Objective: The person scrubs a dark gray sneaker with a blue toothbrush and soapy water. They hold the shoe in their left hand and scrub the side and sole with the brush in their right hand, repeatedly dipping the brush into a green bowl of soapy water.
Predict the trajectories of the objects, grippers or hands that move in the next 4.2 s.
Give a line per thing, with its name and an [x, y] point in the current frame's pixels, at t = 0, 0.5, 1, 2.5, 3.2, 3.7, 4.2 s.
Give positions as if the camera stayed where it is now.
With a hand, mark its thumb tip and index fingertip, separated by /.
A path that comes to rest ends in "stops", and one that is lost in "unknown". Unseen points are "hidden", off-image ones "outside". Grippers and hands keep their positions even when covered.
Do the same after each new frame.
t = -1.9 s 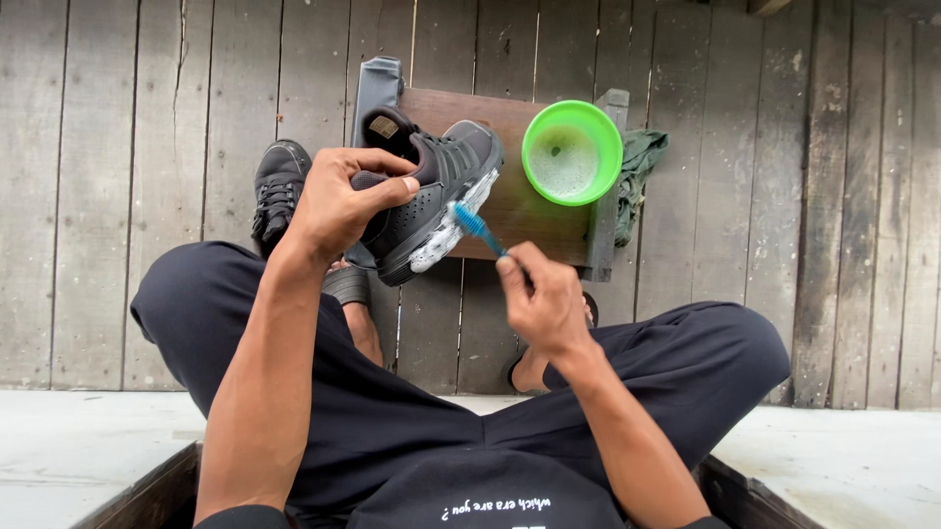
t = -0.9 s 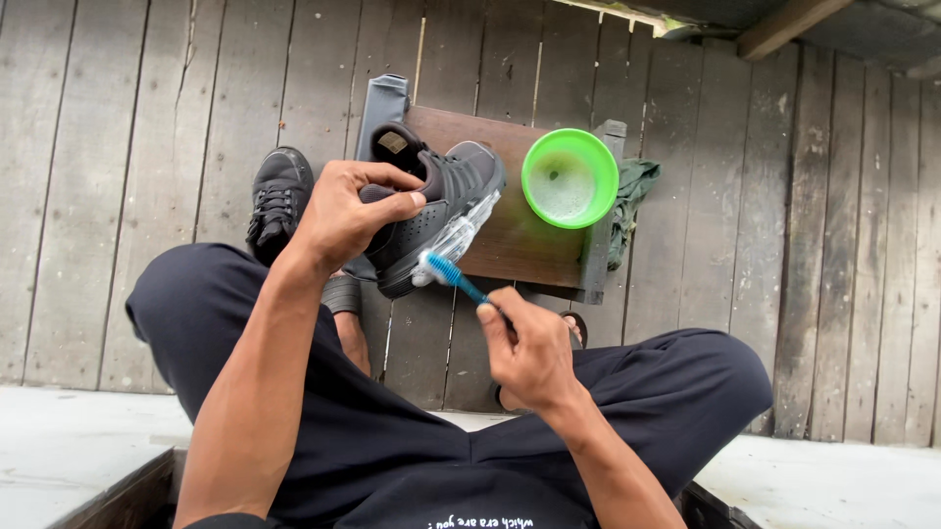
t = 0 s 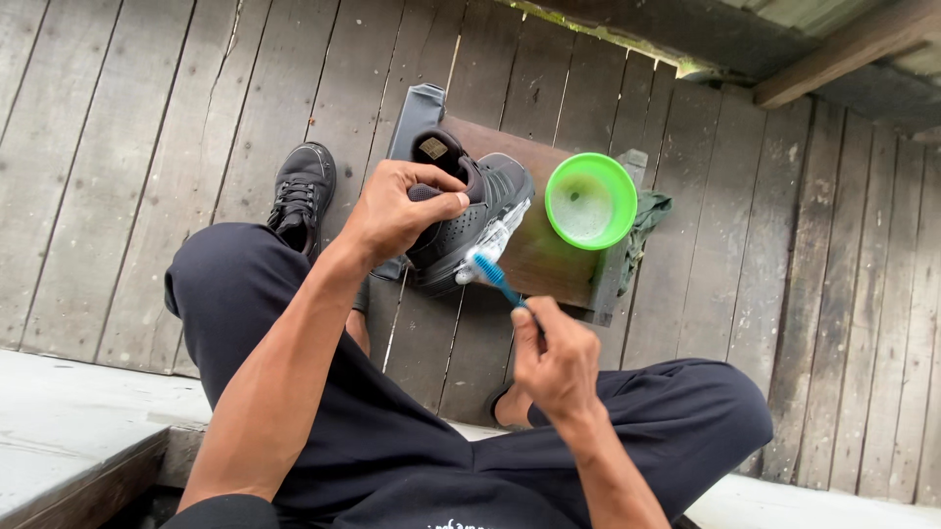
blue toothbrush: [507, 289] [546, 274] [558, 280] [514, 297] [554, 270] [522, 291] [533, 272]
left hand: [464, 199]/[470, 191] [482, 232]/[485, 188] [505, 198]/[502, 163] [499, 198]/[500, 166] [499, 192]/[499, 161] [491, 194]/[492, 168] [469, 190]/[467, 173]
right hand: [519, 313]/[518, 321] [558, 300]/[550, 303] [571, 303]/[560, 295] [532, 319]/[529, 316] [569, 291]/[559, 296] [535, 310]/[525, 316] [543, 296]/[529, 304]

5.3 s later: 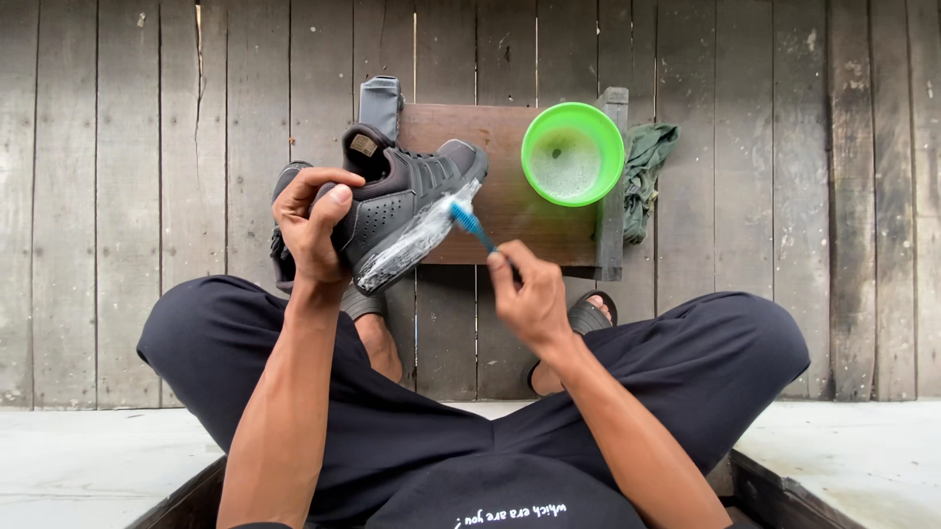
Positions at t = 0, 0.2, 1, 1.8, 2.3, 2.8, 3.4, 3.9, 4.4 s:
blue toothbrush: [485, 240] [471, 249] [492, 222] [499, 218] [490, 231] [506, 216] [511, 227] [512, 224] [482, 252]
left hand: [349, 195]/[361, 185] [343, 195]/[357, 185] [343, 194]/[349, 198] [346, 196]/[351, 202] [348, 195]/[353, 202] stops
right hand: [494, 257]/[491, 267] [483, 267]/[481, 278] [501, 243]/[496, 255] [506, 237]/[502, 249] [501, 250]/[497, 265] [515, 236]/[513, 248] [520, 247]/[522, 257] [524, 245]/[523, 256] [496, 272]/[495, 284]

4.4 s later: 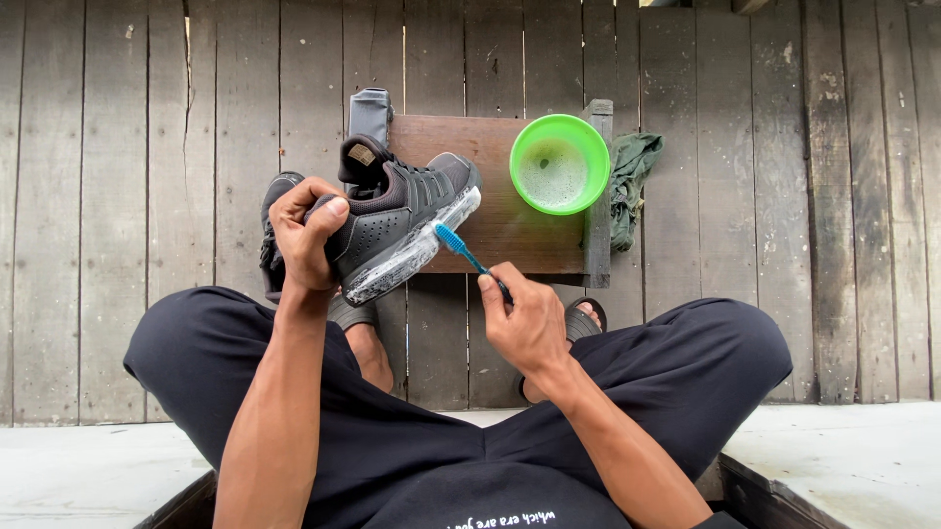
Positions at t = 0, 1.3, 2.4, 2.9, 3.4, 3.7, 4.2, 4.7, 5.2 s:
blue toothbrush: [472, 260] [474, 273] [463, 296] [488, 271] [471, 277] [466, 268] [476, 247] [484, 236] [471, 231]
left hand: [348, 206]/[350, 214] [375, 206]/[375, 218] [390, 201]/[390, 215] [388, 199]/[388, 212] [366, 194]/[368, 207] [352, 195]/[356, 206] [349, 201]/[352, 211] [333, 197]/[339, 212] [327, 192]/[333, 205]
right hand: [487, 279]/[486, 291] [491, 293]/[490, 302] [486, 316]/[489, 321] [506, 295]/[508, 299] [488, 295]/[487, 309] [480, 287]/[479, 303] [487, 268]/[487, 279] [494, 257]/[493, 266] [480, 253]/[481, 264]

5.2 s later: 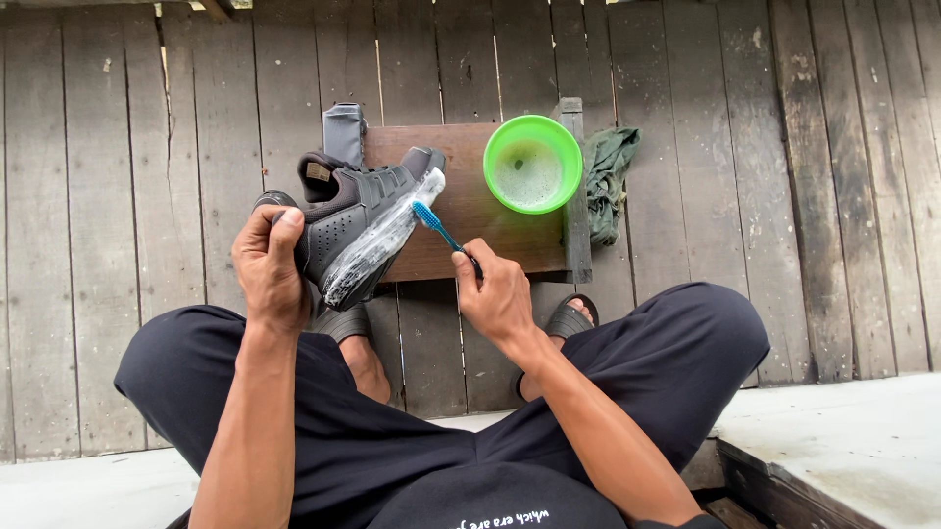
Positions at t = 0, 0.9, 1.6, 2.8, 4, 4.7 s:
blue toothbrush: [447, 237] [448, 238] [445, 223] [446, 249] [442, 263] [436, 267]
left hand: [299, 209]/[307, 220] [296, 206]/[298, 227] [286, 192]/[296, 214] [315, 203]/[318, 226] [328, 199]/[329, 219] [322, 213]/[324, 235]
right hand: [457, 257]/[460, 268] [460, 254]/[462, 268] [459, 244]/[461, 259] [459, 268]/[462, 277] [456, 286]/[456, 299] [451, 286]/[455, 296]

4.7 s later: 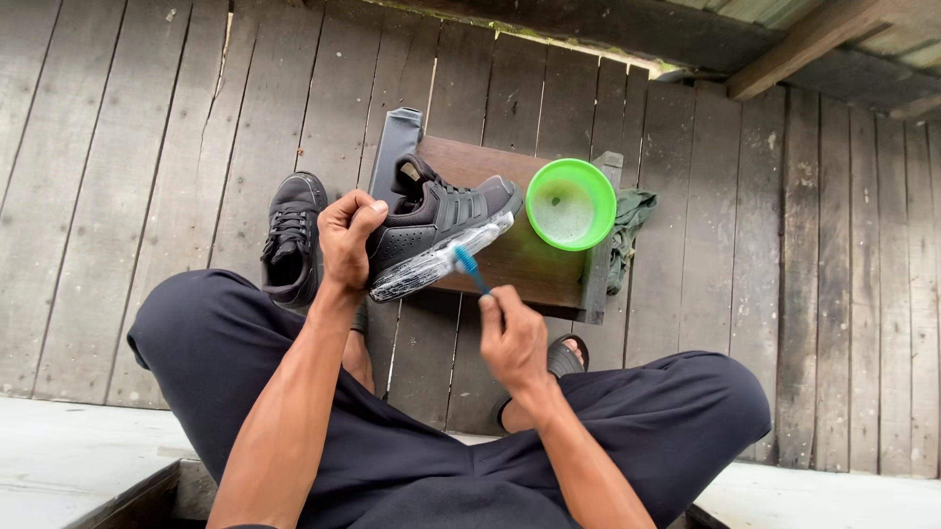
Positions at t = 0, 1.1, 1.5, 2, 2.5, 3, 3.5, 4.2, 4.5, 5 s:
dark gray sneaker with soapy sole: [437, 228] [458, 207] stops
blue toothbrush: [476, 278] [504, 247] [499, 254] [506, 245] [478, 265] [496, 254] [492, 256] [503, 252] [496, 253] [464, 285]
left hand: [385, 204]/[380, 224] [391, 209]/[388, 230] [425, 227]/[406, 231] [426, 229]/[419, 232] [423, 231]/[414, 218] [421, 231]/[416, 218] [424, 232]/[415, 223] [425, 231]/[409, 227] stops
right hand: [488, 299]/[488, 309] [516, 267]/[524, 273] [506, 274]/[514, 280] [516, 263]/[523, 270] [490, 282]/[501, 288] [504, 272]/[512, 280] [502, 274]/[511, 281] [512, 268]/[517, 275] [505, 272]/[512, 280] [477, 301]/[486, 306]

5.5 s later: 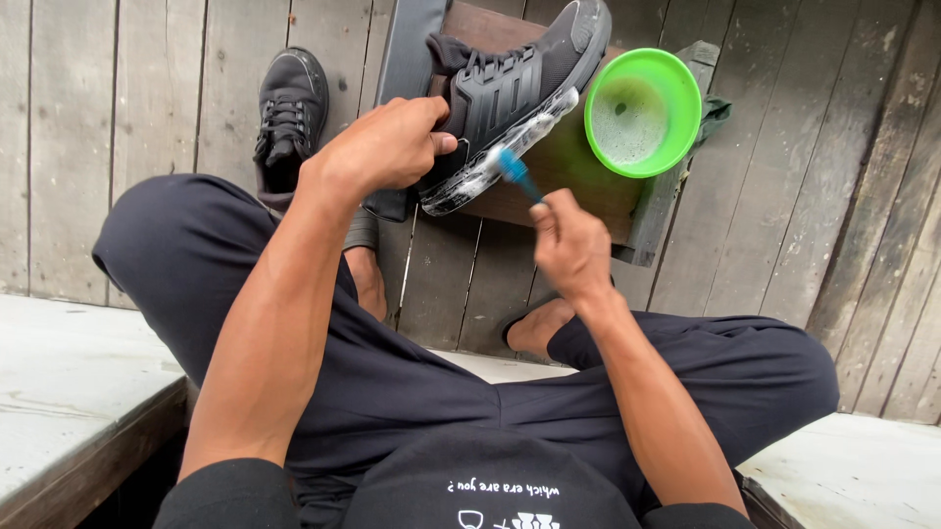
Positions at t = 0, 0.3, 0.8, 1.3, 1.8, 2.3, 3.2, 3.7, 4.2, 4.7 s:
blue toothbrush: [526, 184] [490, 213] [503, 197] [541, 171] [505, 202] [517, 186] [516, 194] [511, 191] [522, 190] [497, 207]
right hand: [536, 206]/[544, 213] [502, 233]/[510, 239] [519, 218]/[527, 224] [554, 197]/[556, 207] [516, 223]/[527, 233] [530, 209]/[540, 219] [525, 218]/[535, 228] [523, 215]/[534, 222] [528, 214]/[536, 225] [506, 229]/[519, 238]

